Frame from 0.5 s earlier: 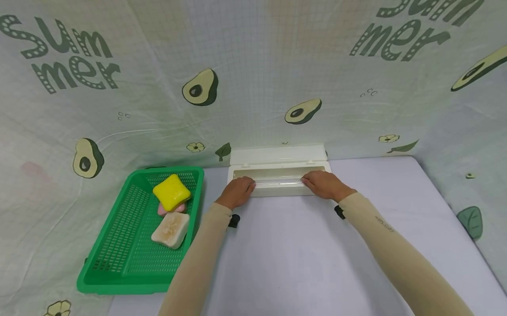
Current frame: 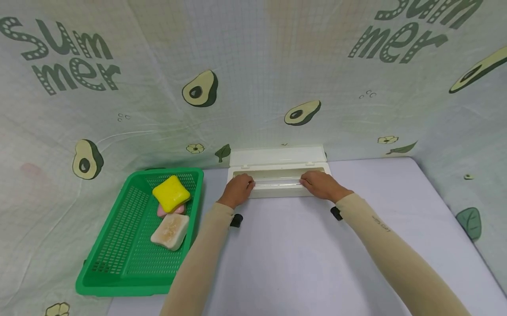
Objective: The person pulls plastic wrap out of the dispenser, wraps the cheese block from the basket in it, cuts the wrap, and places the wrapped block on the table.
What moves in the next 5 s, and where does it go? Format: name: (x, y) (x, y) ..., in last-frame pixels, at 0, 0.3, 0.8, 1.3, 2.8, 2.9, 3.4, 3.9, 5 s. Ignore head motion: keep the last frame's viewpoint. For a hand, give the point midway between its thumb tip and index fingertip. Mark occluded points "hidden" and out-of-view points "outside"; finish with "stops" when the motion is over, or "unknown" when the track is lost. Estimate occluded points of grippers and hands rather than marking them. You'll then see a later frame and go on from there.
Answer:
left hand: (255, 185) (255, 184) (254, 182) (253, 177) (253, 180) (252, 180) (249, 178) (246, 180) (241, 174)
right hand: (304, 183) (302, 182) (301, 179) (304, 180) (306, 178) (305, 179) (306, 174) (312, 175) (318, 172)

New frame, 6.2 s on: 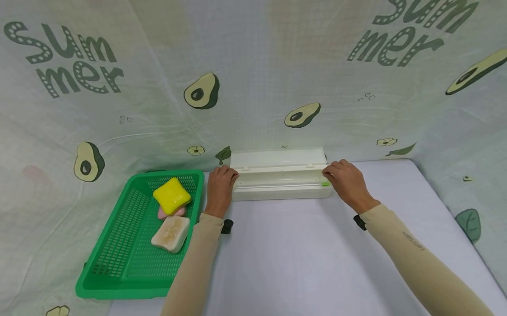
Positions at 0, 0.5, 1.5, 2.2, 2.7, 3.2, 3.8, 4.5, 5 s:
left hand: (238, 176) (237, 175) (233, 172) (231, 170) (229, 168) (226, 165) (224, 161) (219, 157) (216, 152)
right hand: (328, 176) (331, 174) (334, 169) (338, 167) (340, 165) (341, 162) (345, 156) (349, 147) (353, 142)

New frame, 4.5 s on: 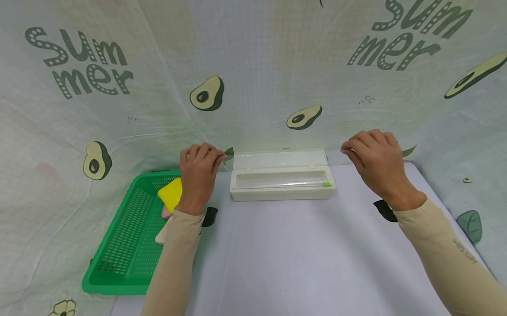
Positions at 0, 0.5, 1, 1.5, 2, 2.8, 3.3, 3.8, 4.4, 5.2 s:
clear plastic wrap sheet: (284, 170) (284, 169) (284, 166) (285, 165) (286, 164) (286, 164) (287, 168) (288, 185) (288, 223) (287, 242)
left hand: (223, 156) (221, 152) (218, 146) (216, 143) (214, 142) (209, 141) (208, 148) (207, 190) (225, 268) (241, 301)
right hand: (349, 148) (353, 143) (357, 138) (361, 136) (365, 133) (371, 131) (377, 139) (381, 185) (363, 272) (348, 304)

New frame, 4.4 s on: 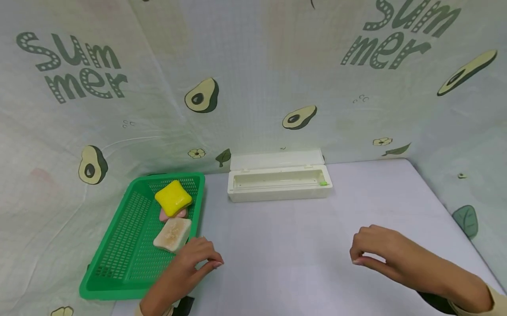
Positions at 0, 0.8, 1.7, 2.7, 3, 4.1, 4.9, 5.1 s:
yellow cheese block: (173, 198) (173, 198) (173, 198) (173, 198) (177, 197) (172, 192) (162, 184) (164, 182)
clear plastic wrap sheet: (284, 223) (285, 242) stops
left hand: (223, 269) (240, 302) (233, 291) (169, 199) (176, 199) (165, 194) (153, 187) (155, 186)
right hand: (360, 270) (347, 303) stops

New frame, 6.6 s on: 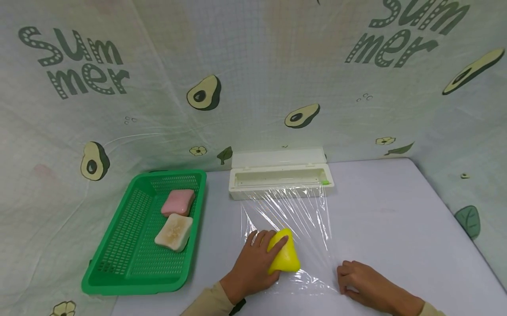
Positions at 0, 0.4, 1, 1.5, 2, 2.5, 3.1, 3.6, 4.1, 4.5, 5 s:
yellow cheese block: (284, 252) (292, 259) (291, 259) (289, 256) (289, 256) (289, 256) (289, 256) (289, 256) (288, 253) (288, 249) (288, 239)
clear plastic wrap sheet: (287, 239) (288, 239) (287, 240) (287, 239) (287, 239) (287, 238) (286, 233) (287, 231) (286, 229) (286, 225) (285, 218)
left hand: (285, 258) (294, 265) (295, 265) (273, 277) (255, 295) (253, 296) (248, 279) (252, 271) (284, 275) (283, 267) (285, 251)
right hand: (347, 300) (346, 301) (347, 301) (347, 302) (348, 301) (349, 299) (345, 278) (340, 264) (300, 272) (298, 264) (297, 241)

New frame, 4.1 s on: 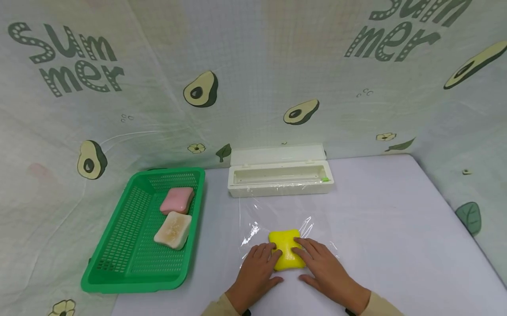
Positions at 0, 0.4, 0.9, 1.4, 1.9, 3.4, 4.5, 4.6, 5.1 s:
yellow cheese block: (287, 250) (287, 247) (287, 237) (285, 222) (283, 215) (284, 211) stops
clear plastic wrap sheet: (285, 226) (285, 222) (284, 216) (284, 207) stops
left hand: (283, 273) (282, 264) (284, 249) (278, 222) (283, 216) (281, 217) (310, 188) (315, 186) (332, 181)
right hand: (299, 269) (297, 261) (296, 238) (291, 217) (288, 218) (326, 182) (323, 179) (325, 180) (329, 180)

